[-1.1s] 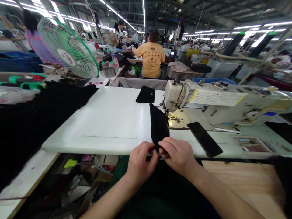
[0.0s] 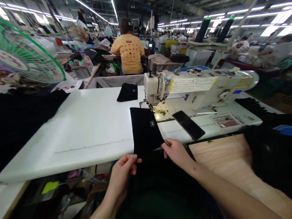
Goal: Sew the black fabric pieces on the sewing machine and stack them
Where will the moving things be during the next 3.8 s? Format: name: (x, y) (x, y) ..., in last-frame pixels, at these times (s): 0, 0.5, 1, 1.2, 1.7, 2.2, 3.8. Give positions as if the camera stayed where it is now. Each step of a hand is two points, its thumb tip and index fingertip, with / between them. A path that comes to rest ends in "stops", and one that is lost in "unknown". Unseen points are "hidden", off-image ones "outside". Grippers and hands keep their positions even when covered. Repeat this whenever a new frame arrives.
black fabric piece with label: (146, 130) (146, 130) (146, 127) (146, 125) (144, 124) (142, 116) (136, 103)
metal thread snips: (167, 143) (172, 138) (171, 137) (170, 140) (166, 155) (162, 138) (157, 130)
left hand: (138, 154)/(138, 161) (138, 154)/(138, 162) (158, 147)/(160, 144) (159, 145)/(160, 144) (156, 135)/(159, 128) (153, 126)/(155, 120) (148, 114)/(149, 110)
right hand: (163, 144)/(163, 150) (163, 141)/(164, 147) (162, 141)/(162, 148) (165, 143)/(163, 141) (164, 145)/(161, 147) (161, 135)/(158, 135) (160, 129)/(154, 124)

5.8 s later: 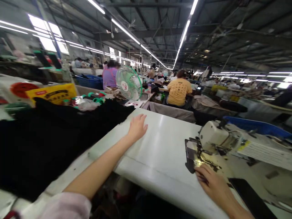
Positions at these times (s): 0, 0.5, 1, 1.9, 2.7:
stack of black fabric pieces: hidden hidden hidden (187, 127) (182, 107)
left hand: (145, 123)/(146, 114) (170, 115)/(167, 116) (166, 112)/(166, 116) stops

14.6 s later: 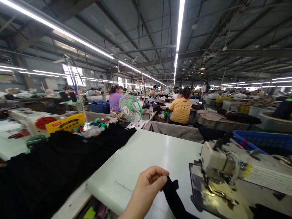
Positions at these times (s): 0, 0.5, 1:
black fabric piece: (176, 200) (190, 213) (198, 218)
left hand: (170, 175)/(168, 176) outside/(214, 207) (214, 198)/(219, 200)

